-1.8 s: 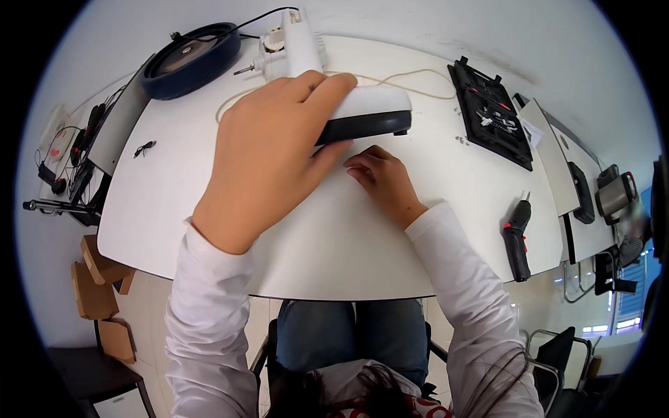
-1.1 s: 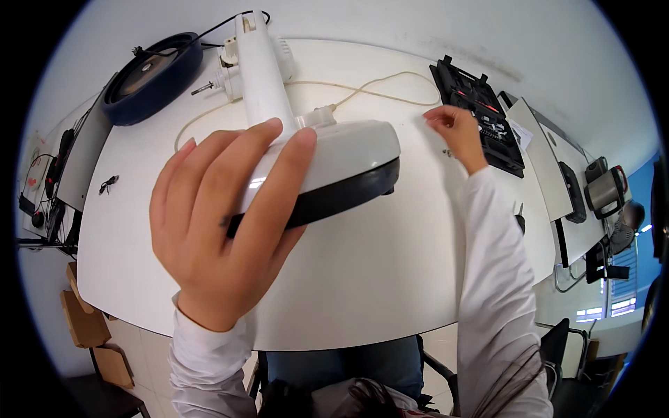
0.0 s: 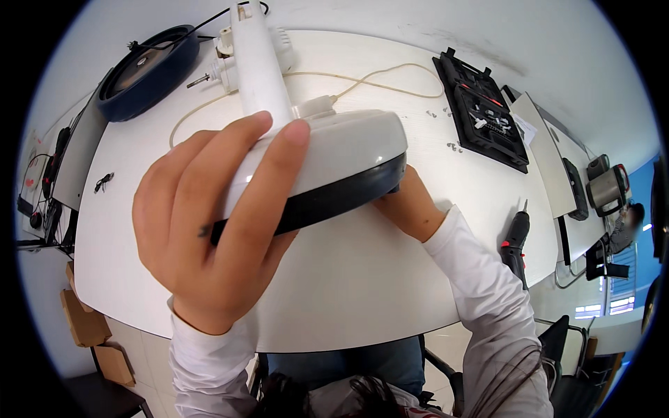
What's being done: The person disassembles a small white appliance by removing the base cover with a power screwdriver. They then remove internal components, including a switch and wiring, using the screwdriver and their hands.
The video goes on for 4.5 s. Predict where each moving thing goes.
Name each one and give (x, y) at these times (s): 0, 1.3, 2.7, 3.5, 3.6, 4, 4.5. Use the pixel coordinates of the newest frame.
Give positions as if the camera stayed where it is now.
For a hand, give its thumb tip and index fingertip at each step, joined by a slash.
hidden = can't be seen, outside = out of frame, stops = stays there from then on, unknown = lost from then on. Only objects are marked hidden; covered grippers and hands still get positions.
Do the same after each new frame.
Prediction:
left hand: (271, 206)/(286, 129) (267, 212)/(270, 137) (311, 224)/(261, 140) (308, 229)/(281, 146) (307, 229)/(274, 143) stops
right hand: (362, 186)/(362, 180) (416, 172)/(409, 164) (443, 109)/(446, 105) (444, 114)/(443, 108) (456, 107)/(455, 104) (446, 114)/(448, 112) (443, 110)/(446, 105)

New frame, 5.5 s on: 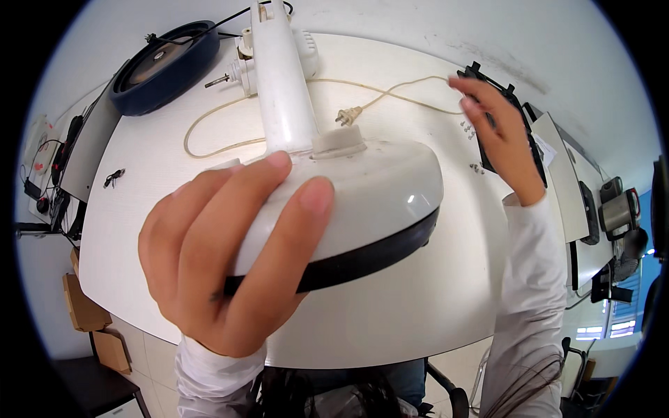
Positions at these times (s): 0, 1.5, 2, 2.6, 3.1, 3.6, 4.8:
white fan base with black bottom cover: (329, 204) (298, 162) (279, 159) (283, 150) (304, 162) (336, 166) (336, 166)
left hand: (314, 237)/(301, 177) (256, 197)/(257, 149) (219, 173)/(196, 132) (232, 160)/(211, 109) (256, 171)/(215, 104) (489, 320)/(534, 295) unknown
right hand: (463, 107)/(457, 82) (508, 290)/(515, 263) (562, 353)/(556, 334) (540, 396)/(534, 386) (457, 416)/outside (449, 403)/(441, 406) (379, 370)/(380, 374)

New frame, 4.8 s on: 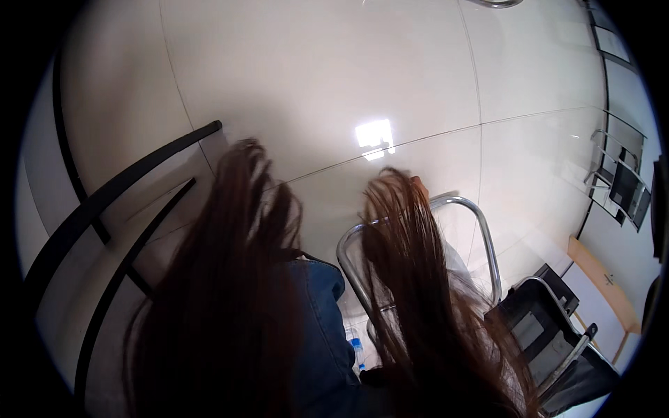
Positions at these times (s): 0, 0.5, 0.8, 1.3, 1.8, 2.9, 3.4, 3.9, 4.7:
right hand: (402, 189)/(408, 182) (387, 166)/(387, 165) unknown

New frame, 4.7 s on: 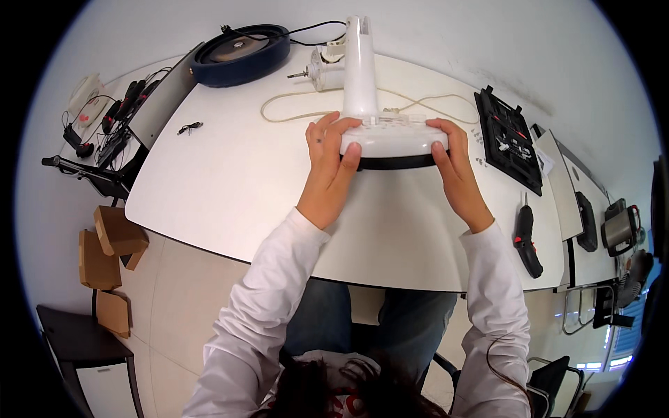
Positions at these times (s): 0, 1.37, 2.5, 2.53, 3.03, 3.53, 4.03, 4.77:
white fan base with black bottom cover: (392, 144) (373, 174) (375, 171) (375, 169) (381, 122) (363, 73) (344, 39) (359, 36)
left hand: (359, 148)/(355, 125) (356, 228)/(366, 184) (350, 226)/(361, 179) (351, 223)/(362, 177) (349, 122)/(345, 100) (300, 21)/(318, 35) (281, 46)/(277, 30) (269, 29)/(279, 18)
right hand: (431, 147)/(432, 126) (412, 223)/(419, 186) (431, 149)/(415, 133) (441, 146)/(423, 131) (448, 137)/(438, 117) (414, 75)/(426, 54) outside outside

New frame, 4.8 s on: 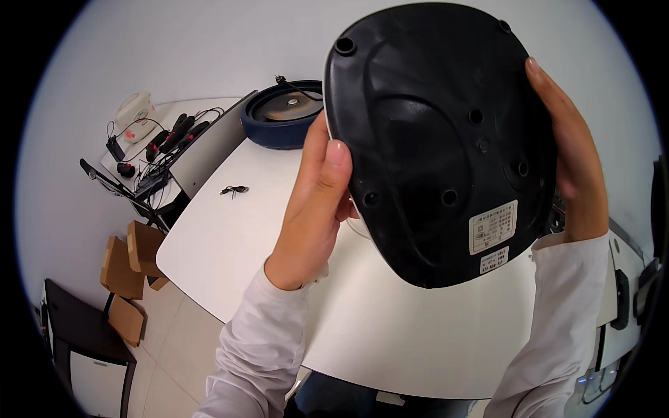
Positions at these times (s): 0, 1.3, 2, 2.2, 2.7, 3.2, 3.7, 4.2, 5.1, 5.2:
white fan base with black bottom cover: (439, 141) (462, 185) (426, 192) (438, 195) (481, 219) (500, 249) (502, 284) (514, 292) (483, 291) (484, 279)
black and red power screwdriver: (562, 336) (562, 336) (562, 336) (562, 336) (562, 336) (563, 338) (569, 405) outside outside outside
left hand: (332, 133)/(342, 101) (381, 222)/(365, 140) (299, 201)/(324, 162) (299, 197)/(334, 161) (342, 184)/(384, 160) (387, 193)/(408, 167) (426, 265)/(436, 235) (445, 311)/(443, 266) (420, 333)/(402, 278) (411, 333)/(393, 279)
right hand: (527, 61)/(500, 71) (552, 158)/(534, 126) (561, 329)/(581, 314) (549, 345)/(570, 328) (548, 361)/(571, 329) (552, 358)/(569, 339) outside/(562, 397) outside outside outside

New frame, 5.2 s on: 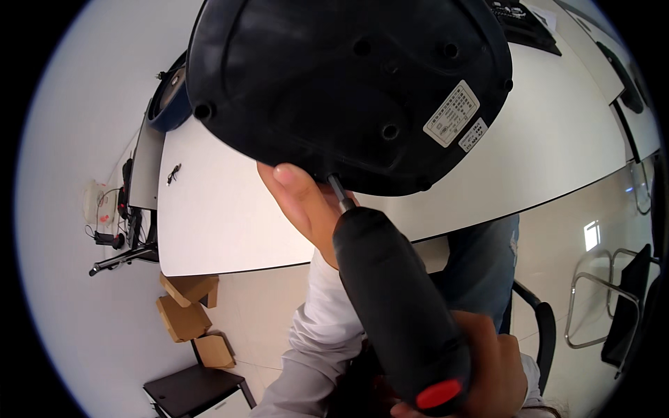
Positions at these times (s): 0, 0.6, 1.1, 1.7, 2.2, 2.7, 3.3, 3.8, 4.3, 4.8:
white fan base with black bottom cover: (353, 73) (359, 86) (355, 86) (344, 92) (352, 86) (353, 86) (344, 88) (333, 91) (309, 102) (321, 95)
black and red power screwdriver: (402, 311) (391, 309) (395, 308) (386, 307) (389, 311) (389, 311) (388, 311) (407, 328) (535, 176) (488, 128)
left hand: (270, 172)/(273, 140) (290, 188)/(275, 148) (289, 175)/(273, 150) (269, 189)/(268, 149) (268, 183)/(267, 142) (270, 183)/(268, 141) (282, 181)/(269, 141) (257, 177)/(270, 138) (258, 162)/(275, 133) (268, 154)/(288, 127)
right hand: (392, 395)/(429, 313) (370, 389)/(426, 315) (378, 394)/(428, 310) (371, 398)/(424, 314) (366, 397)/(425, 316) (373, 392)/(425, 313) (373, 390)/(421, 312) (398, 417)/(439, 327) (526, 211)/(550, 177) (496, 162)/(510, 123)

